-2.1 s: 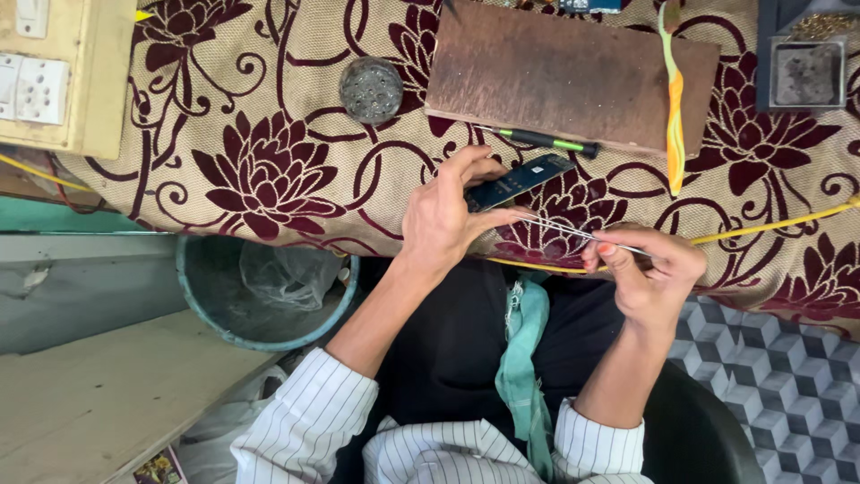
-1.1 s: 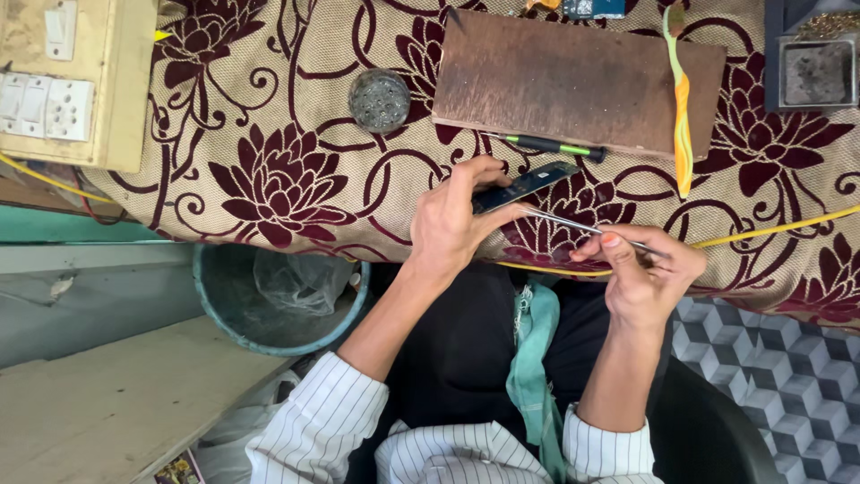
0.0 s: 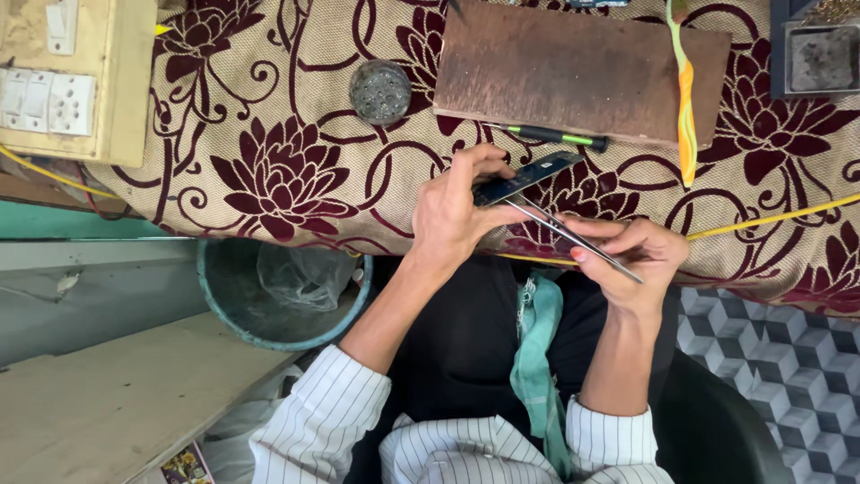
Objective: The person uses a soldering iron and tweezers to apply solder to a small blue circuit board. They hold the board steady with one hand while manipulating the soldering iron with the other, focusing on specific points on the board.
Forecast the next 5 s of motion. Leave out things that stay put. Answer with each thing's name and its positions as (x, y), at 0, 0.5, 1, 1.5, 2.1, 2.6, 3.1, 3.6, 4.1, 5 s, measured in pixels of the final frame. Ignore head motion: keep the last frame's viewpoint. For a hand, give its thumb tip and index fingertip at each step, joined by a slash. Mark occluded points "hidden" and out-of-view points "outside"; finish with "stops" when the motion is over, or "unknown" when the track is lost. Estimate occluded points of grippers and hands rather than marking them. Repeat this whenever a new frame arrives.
small blue circuit board: (525, 177) (526, 177) (527, 178) (524, 179) (523, 182) (524, 180) (523, 179) (523, 177) (506, 148) (506, 148)
metal tweezers: (574, 239) (571, 242) (571, 244) (572, 246) (570, 247) (569, 244) (571, 241) (597, 234) (597, 219) (602, 225)
left hand: (534, 212)/(493, 152) (532, 217)/(492, 149) (529, 223)/(492, 149) (527, 224)/(485, 148) (527, 226)/(481, 147) (526, 223)/(481, 143) (526, 220)/(479, 138) (530, 215)/(476, 130) (430, 137)/(346, 56) (363, 191)/(298, 13)
right hand: (582, 250)/(609, 253) (578, 252)/(605, 257) (581, 253)/(602, 261) (581, 260)/(604, 255) (584, 254)/(603, 263) (583, 253)/(600, 264) (585, 250)/(601, 260) (615, 239)/(629, 241) (612, 224)/(633, 226) (614, 226)/(634, 223)

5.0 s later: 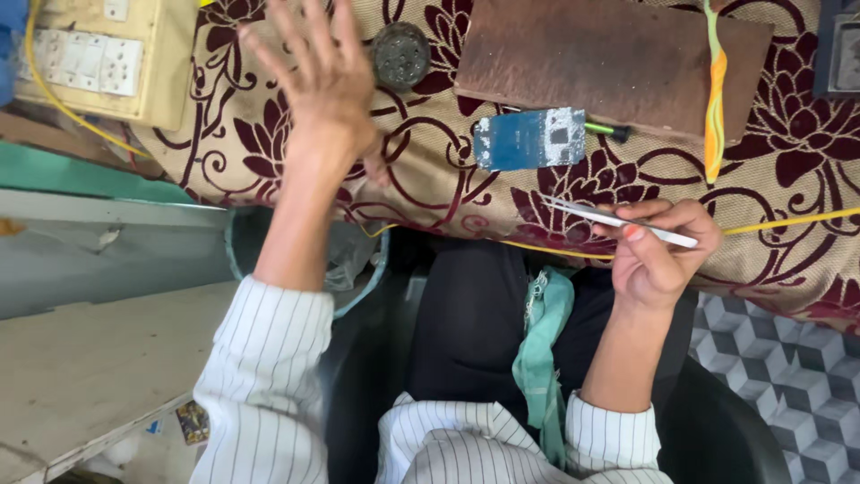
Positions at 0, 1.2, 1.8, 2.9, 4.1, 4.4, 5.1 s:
metal tweezers: (622, 223) (611, 220) (615, 227) (622, 196) (612, 200) (611, 200) (637, 202)
left hand: (385, 172)/outside (352, 185)/(320, 46) (352, 194)/(332, 58) (531, 165)/(474, 93) (538, 182)/(484, 136) (538, 184)/(488, 136) (543, 186)/(487, 129)
right hand: (634, 225)/(656, 223) (624, 215)/(642, 218) (626, 227)/(648, 224) (646, 203)/(649, 196) (633, 203)/(644, 199) (630, 200)/(644, 201) (690, 208)/(686, 203)

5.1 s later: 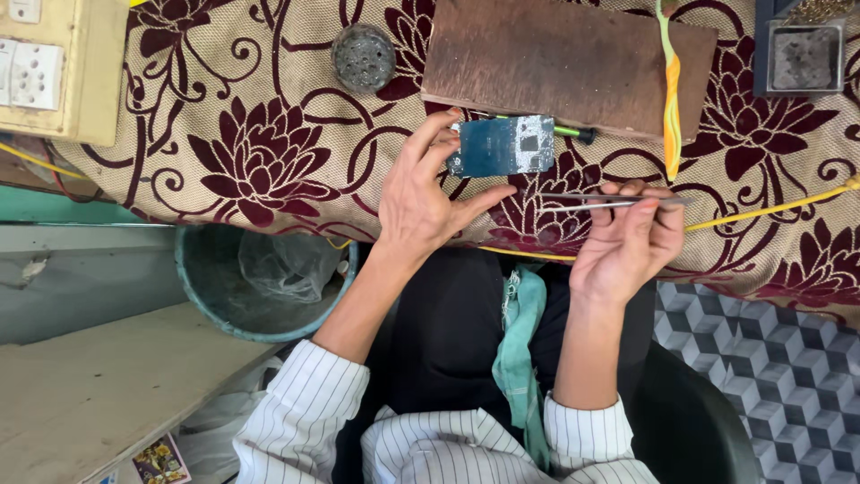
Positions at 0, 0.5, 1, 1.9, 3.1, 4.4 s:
small blue circuit board: (500, 147) (500, 145) (472, 149) (394, 82) (462, 101) (481, 105)
metal tweezers: (605, 200) (691, 229) (714, 142) (634, 135) stops
black and green screwdriver: (567, 132) (567, 132) (567, 132) (517, 146) (586, 172) (580, 177)
orange and pale green toothbrush: (672, 81) (672, 81) (668, 77) (702, 83) stops
left hand: (511, 187)/(454, 134) (497, 164)/(463, 136) (481, 175)/(437, 129) (382, 95)/(365, 64) (454, 113)/(441, 92) (475, 106)/(461, 94)
right hand: (649, 202)/(645, 197) (726, 185)/(692, 209) (648, 126)/(678, 94) (530, 155)/(535, 140) (561, 155)/(551, 144) (546, 137)/(552, 139)

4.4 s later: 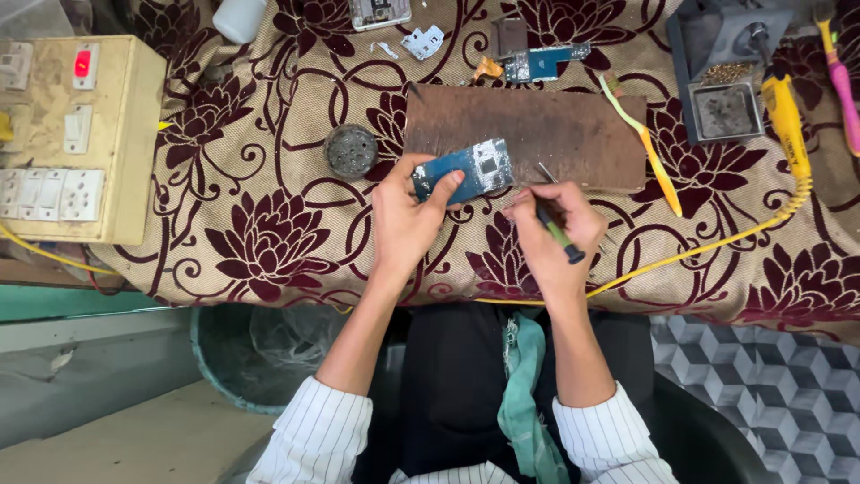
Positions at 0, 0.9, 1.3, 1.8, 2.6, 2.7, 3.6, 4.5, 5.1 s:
small blue circuit board: (462, 172) (461, 174) (470, 177) (477, 179) (477, 183) (476, 183) (474, 183) (474, 178) (481, 174)
black and green screwdriver: (552, 229) (549, 227) (538, 236) (516, 232) (521, 236) (512, 237) (521, 229) (523, 233) (506, 236)
left hand: (456, 174)/(443, 164) (457, 176)/(446, 164) (454, 186)/(455, 160) (456, 188)/(458, 172) (454, 193)/(459, 175) (454, 192)/(458, 174) (453, 191)/(459, 173) stops
right hand: (523, 194)/(528, 195) (520, 195)/(524, 195) (509, 200)/(515, 191) (493, 210)/(500, 187) (495, 208)/(500, 191) (498, 208)/(501, 189) (495, 203)/(501, 185) (499, 203)/(498, 187) (493, 207)/(492, 193)

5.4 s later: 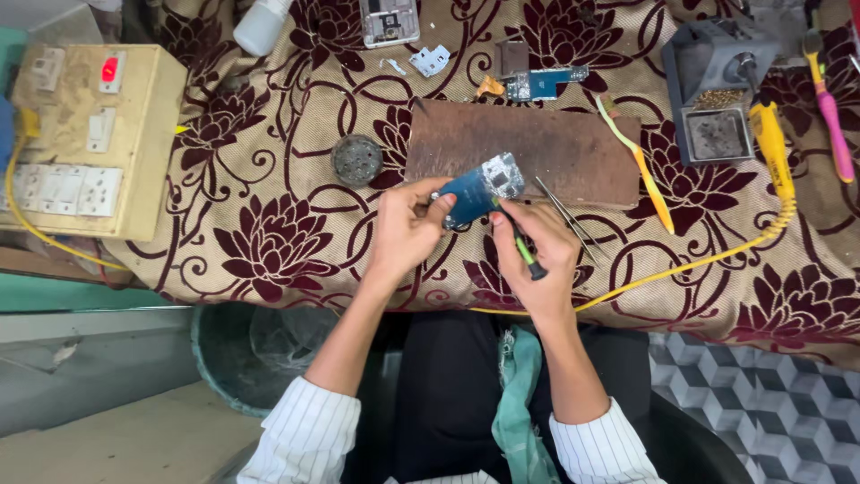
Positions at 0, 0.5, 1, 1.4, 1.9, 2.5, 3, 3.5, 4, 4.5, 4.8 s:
small blue circuit board: (478, 188) (482, 197) (482, 198) (484, 198) (482, 199) (482, 197) (475, 197) (463, 178) (473, 189) (454, 200) (447, 209)
black and green screwdriver: (519, 241) (511, 245) (503, 248) (507, 246) (505, 248) (506, 260) (507, 253) (531, 256) (513, 247) (505, 252) (499, 251)
left hand: (452, 197)/(458, 182) (454, 201)/(460, 187) (454, 201)/(461, 187) (454, 203)/(460, 189) (452, 204)/(458, 190) (453, 201)/(459, 188) (448, 202)/(456, 190) (454, 201)/(439, 181) (473, 231)/(442, 171) (465, 229)/(430, 175) (466, 229)/(438, 200)
right hand: (497, 215)/(501, 200) (487, 224)/(490, 207) (488, 225)/(491, 208) (488, 225)/(493, 209) (492, 226)/(491, 213) (489, 226)/(488, 218) (501, 227)/(498, 215) (514, 229)/(510, 217) (494, 230)/(497, 222) (491, 237)/(491, 228) (478, 232)/(478, 227)

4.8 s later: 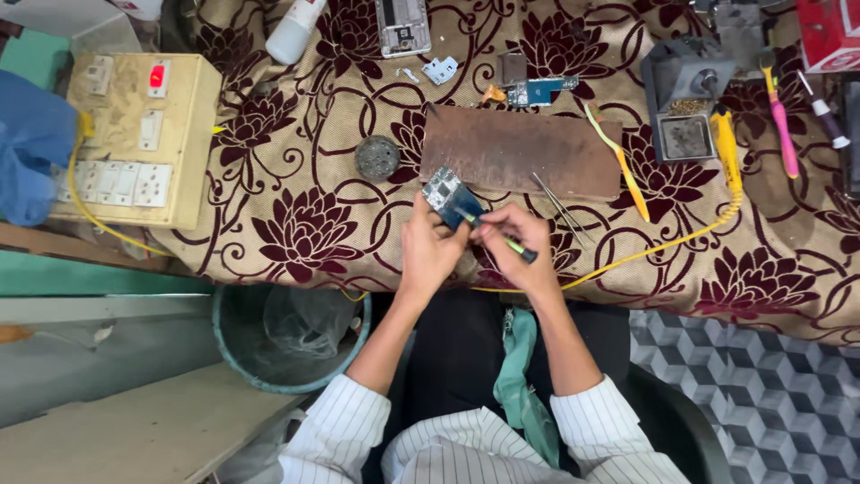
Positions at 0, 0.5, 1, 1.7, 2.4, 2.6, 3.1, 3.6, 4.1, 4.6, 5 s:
small blue circuit board: (451, 200) (457, 200) (460, 202) (469, 179) (477, 179) (476, 179) (491, 171) (481, 171) (480, 168) (472, 178) (464, 180)
black and green screwdriver: (501, 237) (503, 239) (518, 234) (656, 174) (687, 197) (697, 204) stops
yellow soldering iron: (726, 138) (726, 138) (726, 138) (726, 138) (725, 140) (742, 162) (792, 222) (614, 211) (577, 208) (643, 226) (685, 275)
left hand: (469, 219)/(444, 193) (472, 222)/(453, 191) (472, 223)/(455, 196) (464, 187)/(462, 171) (471, 185)/(441, 155) (469, 180)/(442, 162) (473, 162)/(450, 157) (465, 170)/(447, 152) (458, 170)/(441, 150) (476, 191)/(439, 165) (563, 228)/(579, 185)
right hand: (480, 221)/(480, 217) (494, 220)/(491, 224) (495, 218)/(491, 219) (641, 201)/(651, 163) (773, 102)/(744, 111) (801, 157)/(750, 133) (841, 214)/(811, 200) (647, 204)/(625, 185) (605, 208)/(597, 194) (676, 223)/(667, 206) (715, 284)/(697, 264)

